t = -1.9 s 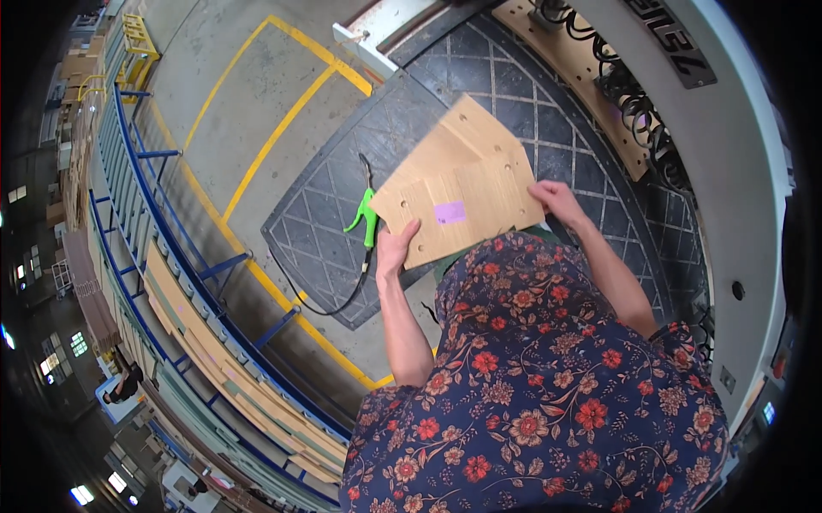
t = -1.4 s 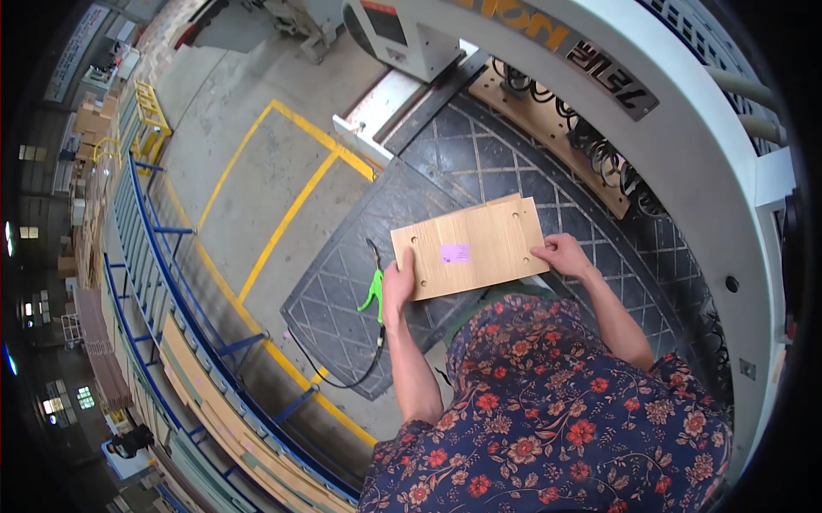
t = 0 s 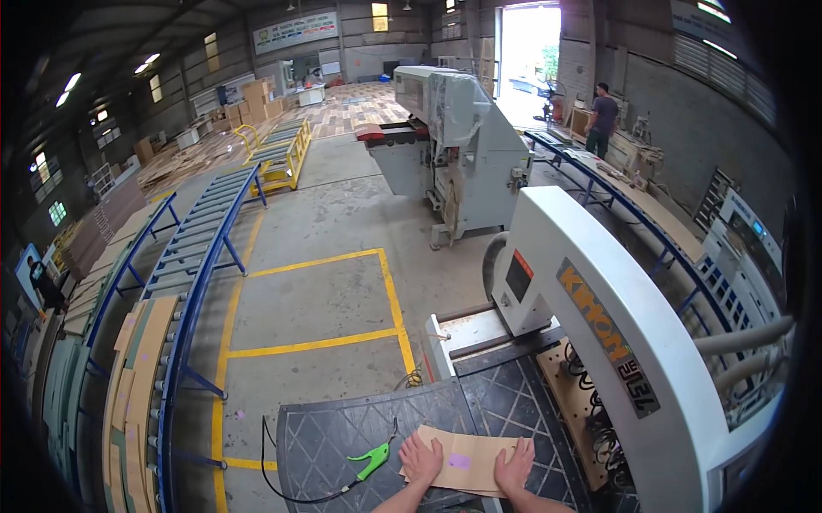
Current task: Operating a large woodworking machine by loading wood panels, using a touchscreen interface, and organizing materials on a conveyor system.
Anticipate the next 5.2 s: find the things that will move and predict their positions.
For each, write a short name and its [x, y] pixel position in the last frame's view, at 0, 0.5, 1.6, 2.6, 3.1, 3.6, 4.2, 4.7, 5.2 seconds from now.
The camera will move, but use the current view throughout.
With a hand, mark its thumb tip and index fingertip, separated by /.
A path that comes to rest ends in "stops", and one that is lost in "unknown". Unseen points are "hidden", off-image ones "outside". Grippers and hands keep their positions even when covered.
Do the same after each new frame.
wide wood panel with purple label: [467, 462] [463, 459] hidden [506, 442] [510, 442] [488, 448] [462, 462] [453, 452] [466, 464]

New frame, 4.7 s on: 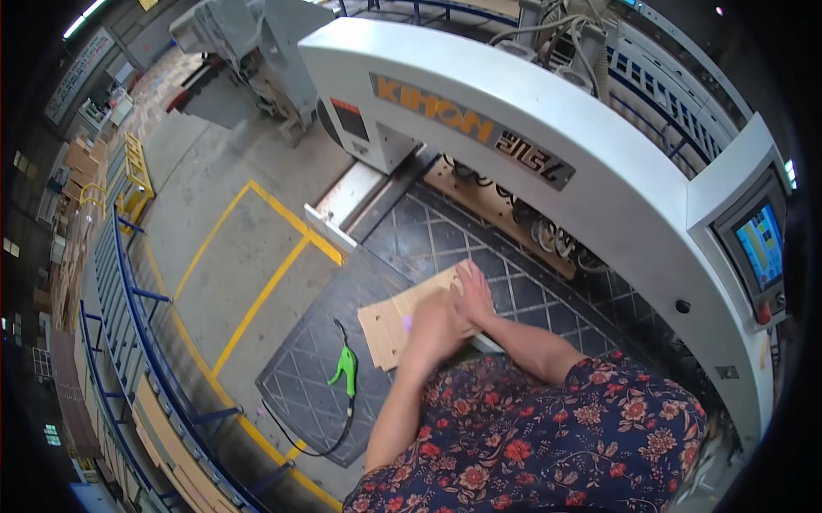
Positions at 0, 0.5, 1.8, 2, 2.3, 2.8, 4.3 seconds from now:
wide wood panel with purple label: [408, 312] [418, 318] [426, 317] [424, 319] [411, 324] [409, 321] [421, 322]
long narrow drilled wood board: [498, 212] [498, 212] [499, 211] [502, 219] [518, 249] [581, 338] [580, 336]
long narrow drilled wood board: hidden hidden hidden hidden hidden [492, 180] [521, 224]
left hand: [464, 315]/[454, 297] [404, 314]/[382, 302] [401, 316]/[380, 304] [400, 317]/[380, 304] [401, 317]/[380, 305] [400, 320]/[380, 307] [409, 311]/[389, 300]
right hand: [453, 289]/[458, 268] [465, 290]/[468, 270] [546, 278]/[562, 255] [552, 280]/[567, 259] [564, 327]/[574, 309] [610, 360]/[616, 359] [575, 282]/[594, 268]

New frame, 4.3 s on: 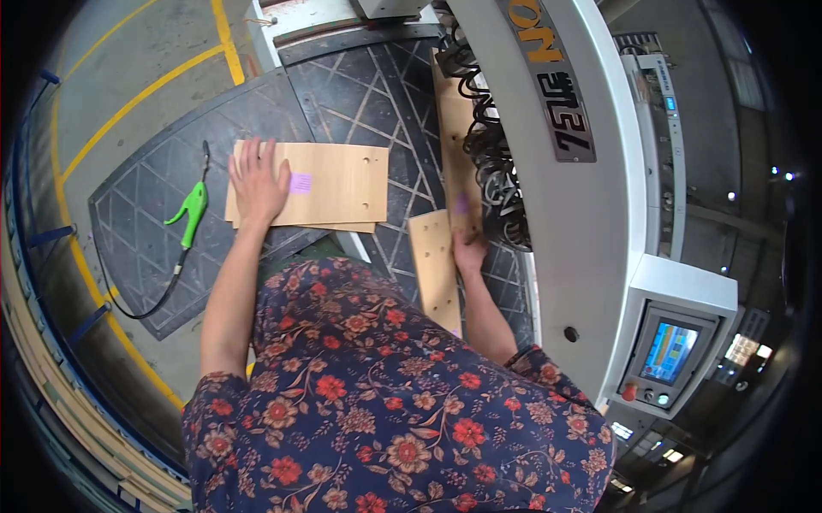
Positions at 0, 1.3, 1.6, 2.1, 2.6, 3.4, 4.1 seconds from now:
wide wood panel with purple label: [316, 183] [303, 206] [303, 206] [303, 206] [303, 206] [288, 210] [272, 160]
long narrow drilled wood board: [456, 147] [450, 183] [441, 179] [406, 175] [380, 175] [463, 143] [499, 103]
left hand: [285, 163]/[270, 140] [352, 186]/[341, 166] [401, 232]/[397, 204] [339, 208]/[347, 183] [243, 128]/[240, 117] [277, 159]/[259, 142] [269, 156]/[252, 139]
right hand: [455, 230]/[478, 231] [425, 238]/[452, 246] [407, 230]/[426, 226] [414, 150]/[399, 144] [415, 175]/[401, 160] [466, 150]/[458, 137] [488, 124]/[484, 117]

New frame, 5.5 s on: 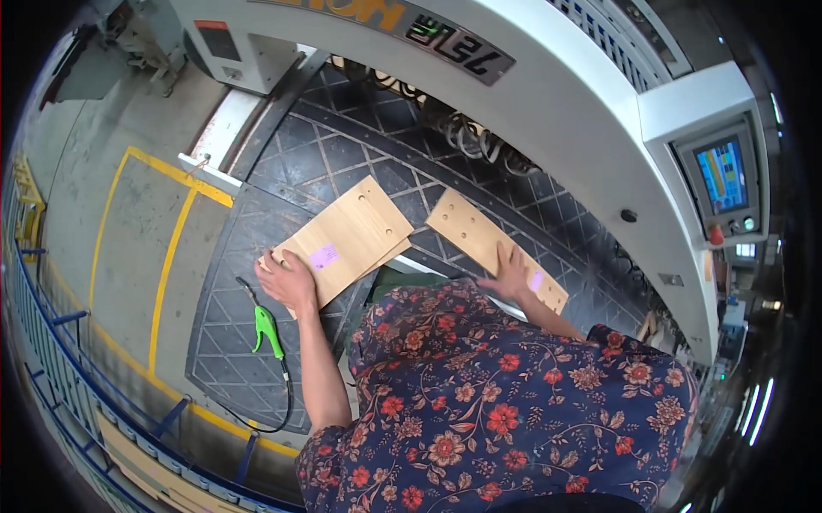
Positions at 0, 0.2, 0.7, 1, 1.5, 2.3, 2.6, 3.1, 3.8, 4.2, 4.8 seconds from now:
wide wood panel with purple label: [340, 246] [319, 259] [297, 287] [291, 266] [311, 217] [342, 236] [349, 237] [382, 227] [327, 235] [350, 232] [350, 250]
long narrow drilled wood board: [496, 249] [488, 243] [419, 152] [359, 99] [359, 88] [387, 108] [386, 107] [393, 118] stops
right hand: [482, 277]/[499, 242] [485, 267]/[498, 231] [423, 162]/[425, 137] [382, 126]/[380, 109] [381, 120]/[380, 105] [452, 163]/[454, 151] [450, 162]/[451, 161] [575, 273]/[570, 271] [660, 283]/[667, 281] [647, 282]/[657, 278] [400, 230]/[400, 219]

